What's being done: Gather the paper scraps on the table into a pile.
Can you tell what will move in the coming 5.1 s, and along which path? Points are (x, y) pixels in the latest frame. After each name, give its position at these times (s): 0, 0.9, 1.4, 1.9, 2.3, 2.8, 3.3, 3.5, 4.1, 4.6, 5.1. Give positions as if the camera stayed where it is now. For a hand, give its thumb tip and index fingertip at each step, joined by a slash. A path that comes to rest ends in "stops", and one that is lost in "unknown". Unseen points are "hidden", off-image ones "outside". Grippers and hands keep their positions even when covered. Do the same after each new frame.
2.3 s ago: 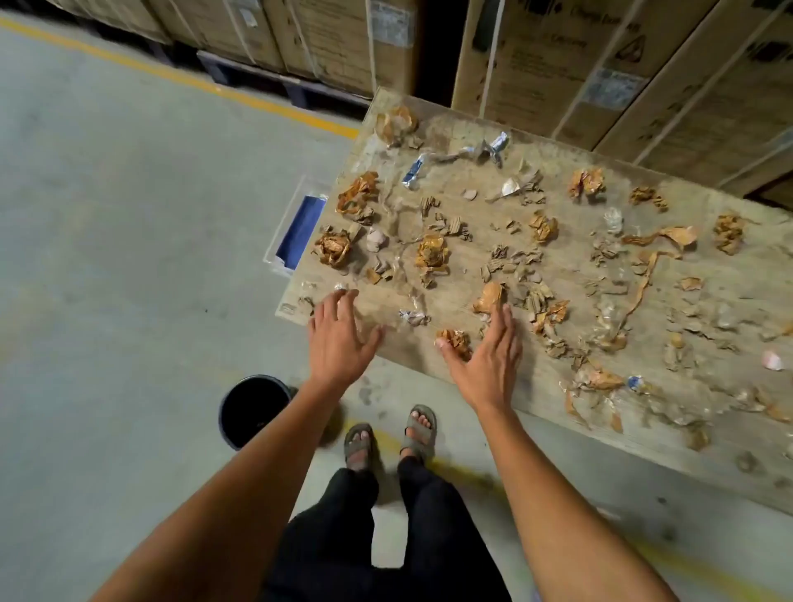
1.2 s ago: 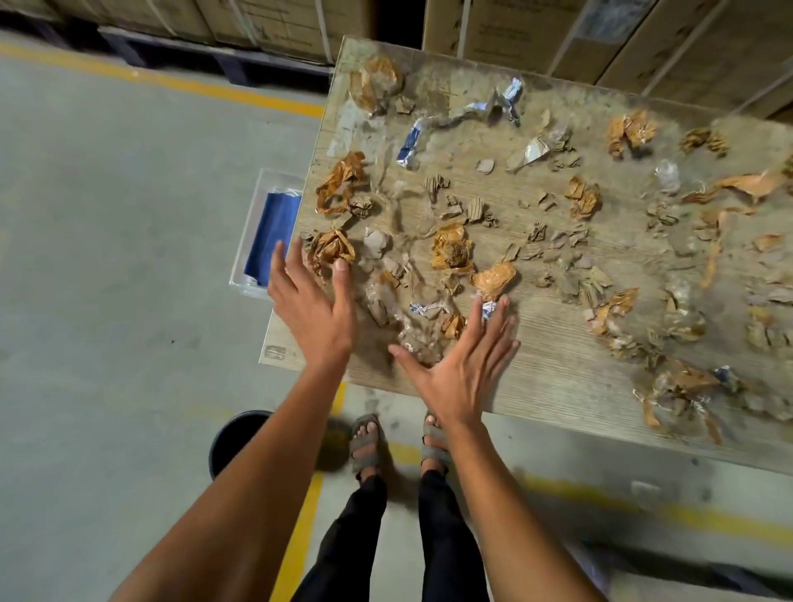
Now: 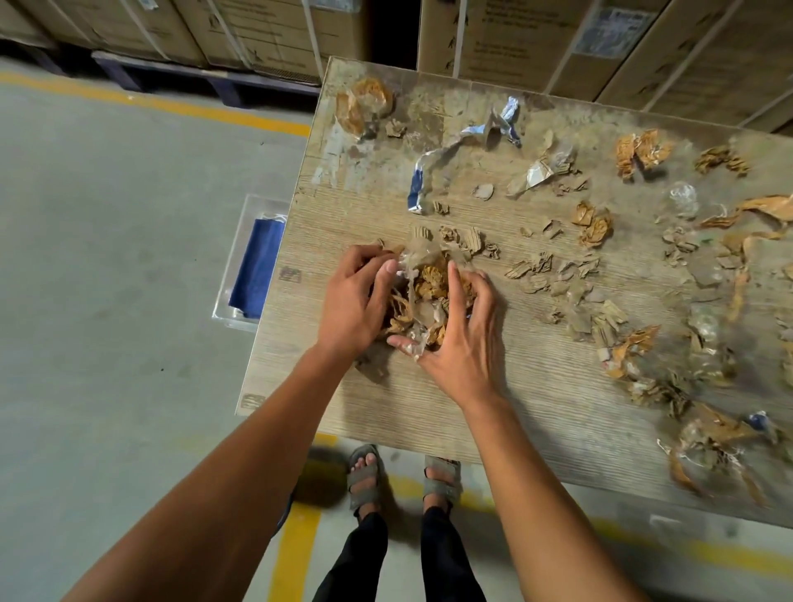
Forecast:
bunch of brown paper scraps: (421, 295) (424, 297) (424, 297) (424, 302) (425, 304) (428, 309) (425, 324) (425, 321) (438, 309) (469, 306) (674, 304)
left hand: (386, 260)/(395, 255) (399, 289)/(403, 269) (415, 292)/(401, 272) (412, 273)/(409, 284) (416, 280)/(401, 236) (429, 301)/(417, 265) (457, 351)/(418, 269) (457, 350)/(420, 268) (446, 308)/(422, 267) (453, 296)/(464, 272) (666, 242)/(682, 282)
right hand: (391, 331)/(464, 261) (428, 332)/(445, 273) (443, 282)/(460, 260) (442, 278)/(438, 287) (442, 281)/(433, 269) (438, 275)/(435, 255) (439, 277)/(435, 273) (438, 276)/(442, 242) (463, 291)/(438, 267) (490, 297)/(475, 274) (684, 269)/(664, 257)

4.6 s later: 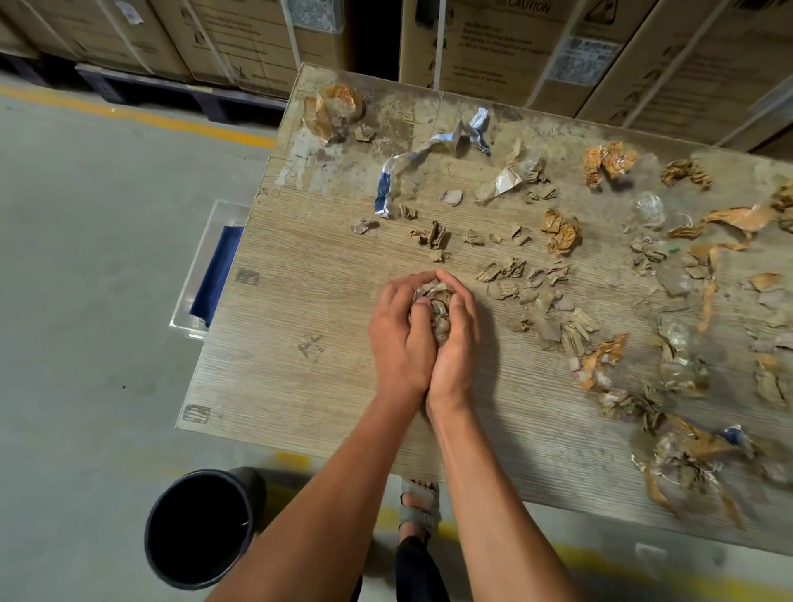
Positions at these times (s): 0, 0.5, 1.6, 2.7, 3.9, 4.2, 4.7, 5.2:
bunch of brown paper scraps: (432, 310) (590, 303) (590, 317) (566, 312) (564, 300) (622, 327) stops
blue and white wrapper strip: (424, 148) (424, 148) (424, 148) (424, 148) (424, 148) (424, 148) (424, 148) (440, 182)
crumpled brown tape wad: (332, 112) (332, 112) (332, 112) (332, 112) (332, 112) (332, 112) (371, 121) (439, 173)
left hand: (414, 300)/(428, 276) (625, 239)/(644, 281) (639, 272)/(631, 257) (545, 298)/(517, 266) (556, 252)/(551, 239) (443, 184)/(447, 185) (363, 110)/(357, 102) (453, 122)/(457, 99)
right hand: (454, 302)/(440, 278) (646, 269)/(625, 257) (661, 280)/(652, 266) (677, 288)/(688, 267) (646, 283)/(645, 267) (565, 222)/(583, 191) (478, 151)/(514, 132) (544, 130)/(596, 120)

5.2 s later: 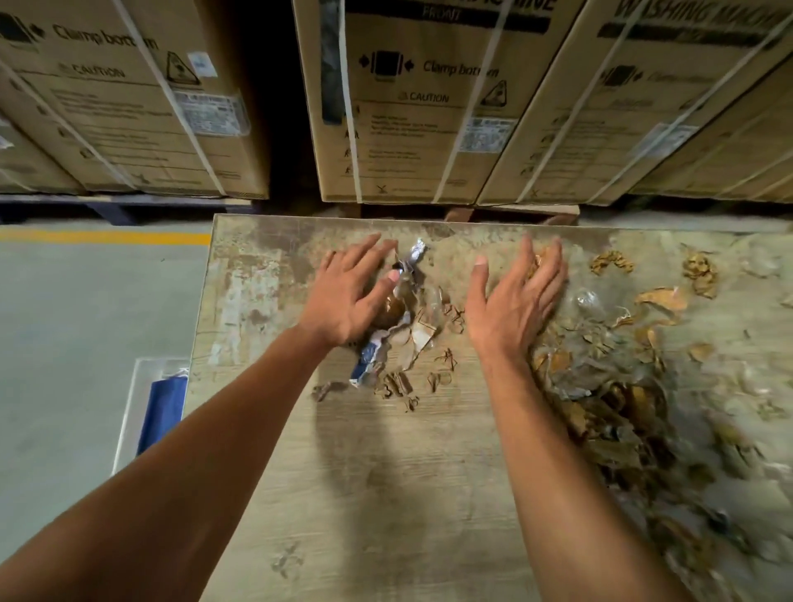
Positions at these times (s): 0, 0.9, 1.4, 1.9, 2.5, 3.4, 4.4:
blue and white wrapper strip: (390, 317) (408, 333) (422, 311) (421, 325) (457, 337) (494, 368) (606, 370)
crumpled brown tape wad: (388, 310) (396, 325) (394, 333) (407, 325) hidden hidden hidden
crumpled orange paper: (539, 263) (454, 301) (459, 321) (461, 337) (464, 356) hidden hidden
white and clear wrapper scrap: (423, 333) (431, 357) hidden hidden hidden hidden hidden
left hand: (394, 271)/(391, 237) (384, 302)/(381, 282) (429, 363)/(369, 319) (418, 339)/(382, 309) (441, 337)/(444, 315) (524, 351)/(532, 366) (649, 356)/(659, 385)
right hand: (483, 261)/(528, 242) (453, 321)/(474, 297) (461, 312)/(474, 303) (449, 317)/(432, 318) (489, 370)/(498, 340) (545, 345)/(528, 355) (684, 344)/(652, 320)

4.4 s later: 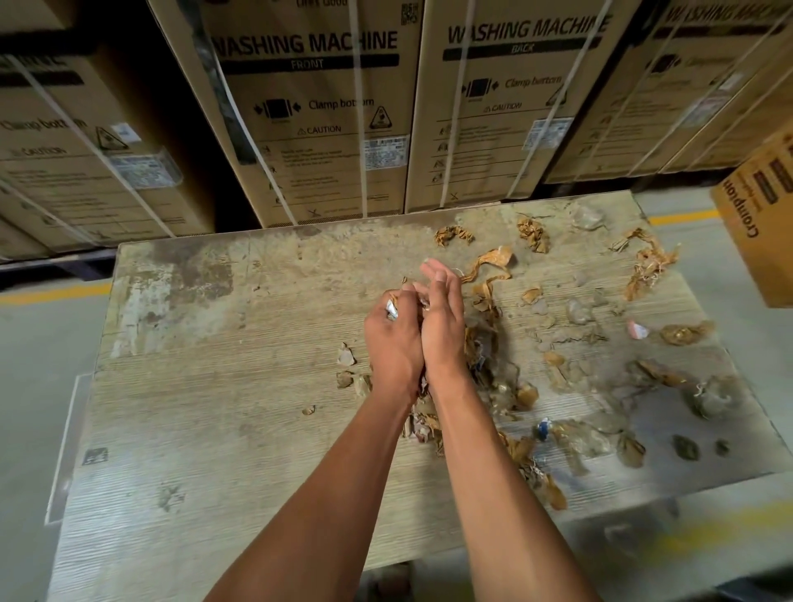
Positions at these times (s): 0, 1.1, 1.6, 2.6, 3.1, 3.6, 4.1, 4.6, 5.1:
bunch of brown paper scraps: (477, 366) (477, 366) (431, 396) (406, 394) (430, 390) (433, 389) (434, 394) (415, 384) (410, 391)
blue and white wrapper strip: (392, 308) hidden hidden (384, 335) (406, 318) (427, 317) hidden hidden hidden
left hand: (406, 288)/(423, 310) (417, 290)/(433, 284) (418, 324)/(410, 295) (343, 358)/(329, 338) (405, 336)/(411, 332) (410, 327)/(401, 302) (415, 325)/(406, 295) (376, 311)/(353, 285) (394, 458)/(346, 447)
right hand: (436, 277)/(425, 265) (435, 294)/(426, 277) (436, 320)/(433, 296) (427, 327)/(426, 305) (430, 329)/(424, 309) (429, 325)/(429, 307) (425, 322)/(424, 305) (401, 337)/(411, 321) (402, 338)/(410, 320)

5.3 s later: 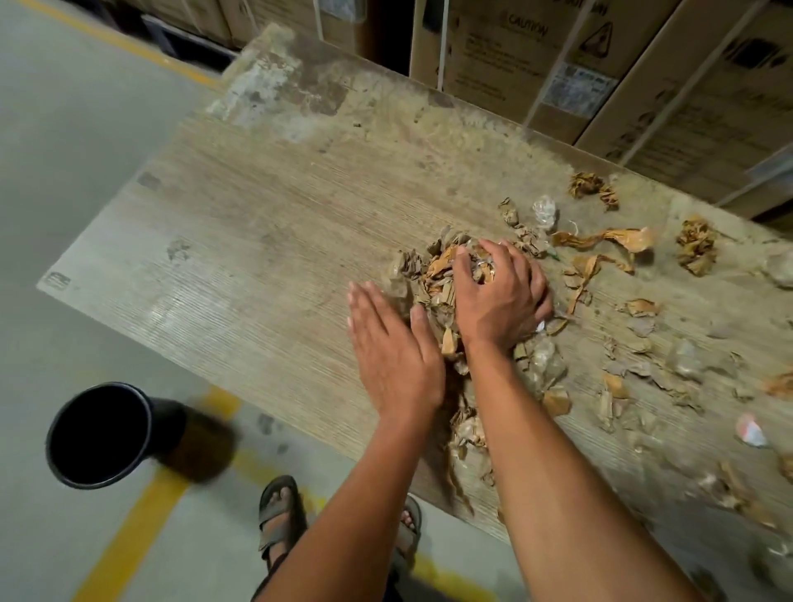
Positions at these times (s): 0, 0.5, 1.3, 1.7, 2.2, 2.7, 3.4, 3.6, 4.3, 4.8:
bunch of brown paper scraps: (442, 292) (465, 288) (459, 304) (449, 289) (457, 290) (476, 302) stops
blue and white wrapper strip: hidden hidden hidden hidden (486, 228) (501, 214) stops
clear plastic wad: (787, 567) (787, 567) (787, 567) (787, 567) (787, 567) (787, 567) (787, 567) outside (718, 488) (718, 488)
left hand: (413, 308)/(364, 285) (455, 252)/(448, 247) (461, 257)/(462, 235) (426, 228)/(416, 214) (400, 232)/(414, 211) (377, 298)/(384, 281) (568, 421)/(540, 380) (578, 423)/(549, 377) (581, 422)/(555, 385) (582, 423)/(556, 388)
right hand: (463, 250)/(482, 242) (500, 251)/(485, 242) (489, 257)/(480, 252) (488, 258)/(480, 253) (538, 238)/(535, 217) (588, 304)/(593, 262) (654, 448)/(670, 424) (743, 509)/(783, 499) (786, 562)/outside outside

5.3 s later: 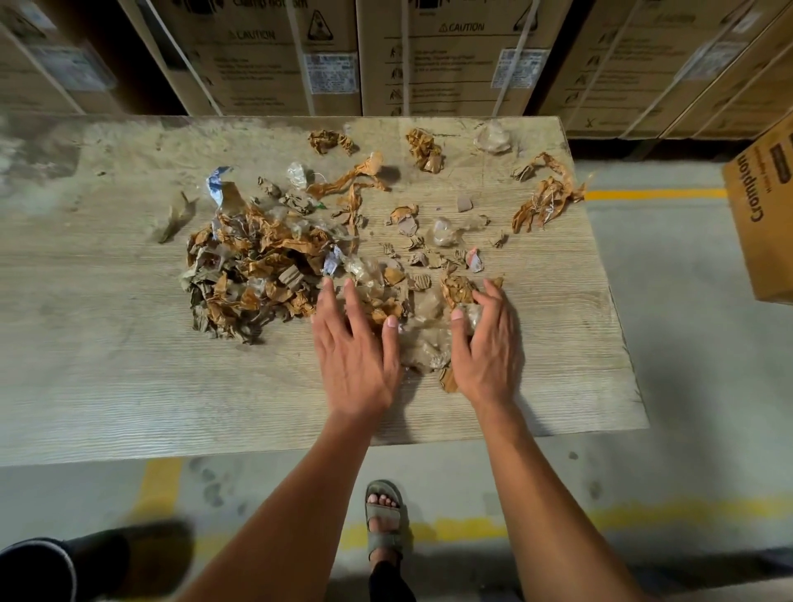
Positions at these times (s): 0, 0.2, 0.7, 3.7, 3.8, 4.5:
bunch of brown paper scraps: (254, 267) (254, 267) (254, 267) (260, 274) (266, 283) (259, 284)
blue and white wrapper strip: (217, 186) (217, 186) (217, 186) (217, 186) (217, 186) (232, 196)
twisted brown tape scrap: (460, 290) (455, 292) (433, 291) hidden hidden hidden
left hand: (386, 315)/(342, 281) (405, 295)/(362, 254) (414, 291)/(403, 276) (214, 195)/(211, 173) (222, 207)/(220, 188) (211, 207)/(219, 197)
right hand: (461, 310)/(477, 297) (462, 313)/(478, 299) (456, 290)/(459, 276) unknown

